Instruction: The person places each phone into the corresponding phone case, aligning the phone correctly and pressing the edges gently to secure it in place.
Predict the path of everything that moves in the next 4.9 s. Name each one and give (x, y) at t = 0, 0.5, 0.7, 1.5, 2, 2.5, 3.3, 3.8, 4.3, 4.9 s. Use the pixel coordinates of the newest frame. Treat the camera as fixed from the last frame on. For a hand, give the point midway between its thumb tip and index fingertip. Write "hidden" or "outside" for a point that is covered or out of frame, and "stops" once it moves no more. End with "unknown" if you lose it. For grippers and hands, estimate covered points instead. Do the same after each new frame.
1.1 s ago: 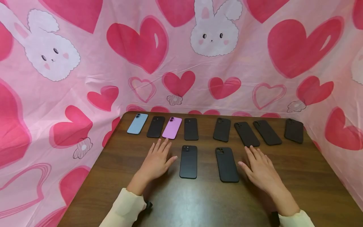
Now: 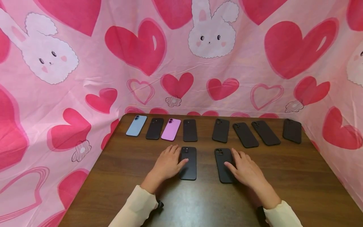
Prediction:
dark gray phone with square camera bump: (188, 163) (188, 163) (188, 163) (190, 163) (191, 163) (192, 162) (191, 159) (193, 157) (196, 157) (198, 156)
black phone case with square camera cutout: (225, 166) (225, 166) (225, 166) (225, 166) (224, 164) (224, 163) (228, 154) (226, 155) (220, 155) (217, 155)
left hand: (184, 155) (182, 157) (183, 160) (187, 161) (189, 162) (191, 161) (189, 153) (192, 151) (194, 150) (197, 150)
right hand: (230, 157) (230, 160) (230, 161) (227, 165) (227, 166) (227, 164) (232, 147) (230, 148) (224, 149) (220, 148)

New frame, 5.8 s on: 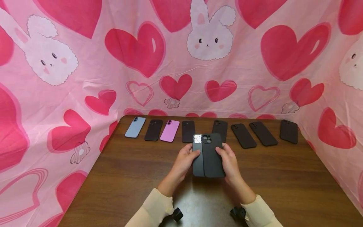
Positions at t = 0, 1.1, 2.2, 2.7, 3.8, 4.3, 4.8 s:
black phone case with square camera cutout: (213, 156) (211, 156) (210, 155) (208, 155) (198, 140) (205, 146) (206, 153)
left hand: (200, 150) (203, 148) (206, 149) (203, 147) (190, 138) (189, 140) (192, 143)

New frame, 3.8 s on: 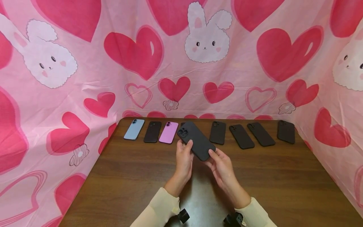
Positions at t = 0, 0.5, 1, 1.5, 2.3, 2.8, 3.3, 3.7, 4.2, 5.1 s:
black phone case with square camera cutout: (197, 141) (203, 146) (204, 153) (206, 152) (205, 146) (205, 147) (207, 149) (207, 155) (209, 169) (210, 156)
left hand: (189, 138) (187, 141) (190, 144) (192, 143) (190, 140) (192, 150) (194, 152) (193, 147) (202, 151) (205, 160)
right hand: (209, 150) (218, 151) (221, 151) (223, 147) (221, 151) (221, 152) (223, 147) (223, 151) (213, 162) (214, 155)

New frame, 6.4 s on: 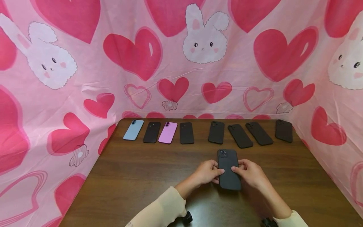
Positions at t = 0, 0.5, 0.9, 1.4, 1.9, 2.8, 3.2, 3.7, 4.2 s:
black phone case with square camera cutout: (229, 169) (232, 177) (233, 181) stops
left hand: (224, 173) (225, 183) (225, 187) (227, 186) (227, 185) (206, 160) (191, 143) (188, 136) (188, 132)
right hand: (237, 167) (240, 173) (241, 177) (241, 179) (241, 179) (232, 153) (227, 143) (222, 136) (220, 133)

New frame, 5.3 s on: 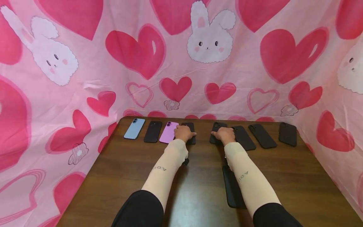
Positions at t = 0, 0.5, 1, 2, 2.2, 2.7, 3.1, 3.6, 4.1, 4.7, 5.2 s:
black phone with vertical dual cameras: (191, 131) (191, 131) (193, 127) (190, 141) (190, 146) (192, 152) (195, 156) (195, 157) (197, 159) (198, 159) (197, 162)
black phone case with oval camera cutout: (217, 132) (217, 131) (219, 126) (223, 139) (222, 143) (219, 152) (215, 156) (212, 156) (209, 155) stops
left hand: (190, 133) (190, 134) (190, 128) (188, 138) (188, 141) (191, 149) (194, 152) (196, 152) (200, 151) stops
right hand: (220, 133) (219, 133) (221, 128) (225, 134) (225, 139) (221, 149) (217, 152) (214, 151) (211, 150) stops

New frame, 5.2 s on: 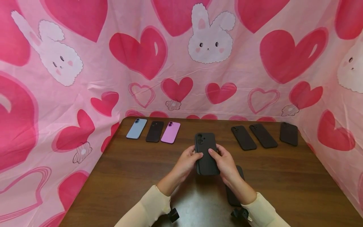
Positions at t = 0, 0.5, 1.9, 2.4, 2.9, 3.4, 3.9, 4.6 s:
black phone case with oval camera cutout: (208, 154) (207, 154) (201, 144) (202, 153) (203, 155) (203, 155) (202, 153) (207, 150)
left hand: (203, 151) (203, 151) (189, 142) (186, 144) (188, 146) (187, 146) (188, 145) (192, 154)
right hand: (210, 148) (210, 147) (214, 153) (218, 155) (218, 155) (219, 154) (221, 151) (225, 149)

